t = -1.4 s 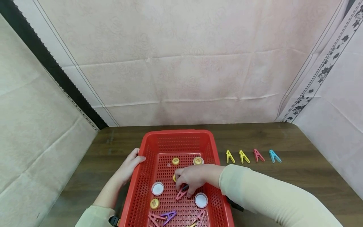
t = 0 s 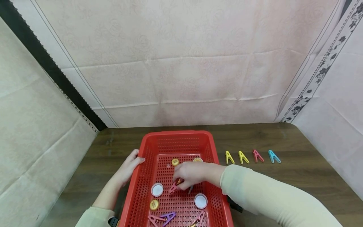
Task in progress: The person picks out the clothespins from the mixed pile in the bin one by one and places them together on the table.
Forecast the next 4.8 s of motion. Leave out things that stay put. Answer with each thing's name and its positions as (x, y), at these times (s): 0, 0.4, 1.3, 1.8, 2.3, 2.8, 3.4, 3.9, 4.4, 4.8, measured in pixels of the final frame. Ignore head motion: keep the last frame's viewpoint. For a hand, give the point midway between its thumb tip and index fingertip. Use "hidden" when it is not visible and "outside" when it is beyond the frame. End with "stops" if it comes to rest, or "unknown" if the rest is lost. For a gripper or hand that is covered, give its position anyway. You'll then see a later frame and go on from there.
pink clothespin: (174, 187) (173, 185) (176, 176) (193, 165) (209, 155) (229, 156) (234, 165) (233, 168) (234, 171) (235, 171)
right hand: (175, 186) (174, 185) (178, 176) (194, 167) (210, 159) (229, 161) (235, 169) (233, 172) (234, 174) (233, 176)

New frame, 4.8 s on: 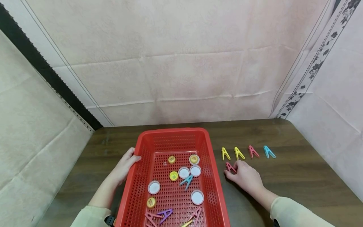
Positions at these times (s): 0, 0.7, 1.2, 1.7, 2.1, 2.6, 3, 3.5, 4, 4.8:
right hand: (229, 172) (229, 172) (224, 157) (199, 153) (184, 166) (181, 174) (177, 180) (177, 186) (178, 187) (180, 185)

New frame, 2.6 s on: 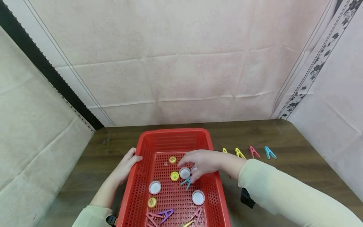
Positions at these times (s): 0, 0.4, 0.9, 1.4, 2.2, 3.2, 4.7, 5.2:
blue clothespin: (187, 182) (187, 182) (187, 182) (185, 182) (185, 182) (183, 184) (181, 179) (181, 177)
right hand: (183, 174) (178, 180) (178, 186) (179, 187) (181, 185) (180, 185) (179, 179) (178, 179)

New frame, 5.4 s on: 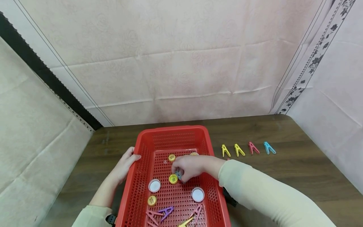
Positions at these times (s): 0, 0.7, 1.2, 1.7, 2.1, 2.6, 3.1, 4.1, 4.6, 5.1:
blue clothespin: (179, 175) (174, 179) (174, 171) (185, 164) (198, 159) (207, 153) (220, 149) (247, 154) (247, 161) (248, 165)
right hand: (177, 177) (176, 176) (177, 174) (190, 167) (203, 161) (212, 155) (226, 151) (248, 160) (247, 166) (247, 170)

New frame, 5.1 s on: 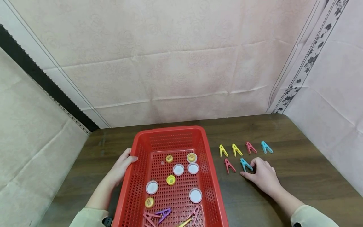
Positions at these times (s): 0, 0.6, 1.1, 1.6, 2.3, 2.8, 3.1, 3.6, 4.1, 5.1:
right hand: (245, 170) (244, 171) (244, 170) (244, 166) (225, 151) (202, 155) (196, 158) (187, 160) (178, 167) (160, 194)

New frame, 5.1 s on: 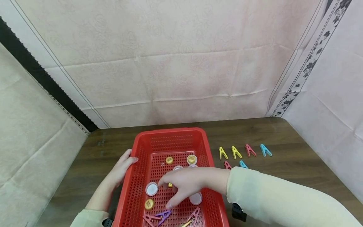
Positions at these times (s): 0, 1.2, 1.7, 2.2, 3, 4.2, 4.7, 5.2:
pink clothespin: (150, 219) (150, 219) (150, 219) (150, 219) (150, 220) (153, 212) (148, 215) (146, 211)
right hand: (161, 196) (145, 212) (151, 219) (153, 216) (151, 218) (153, 212) (152, 209) (147, 209)

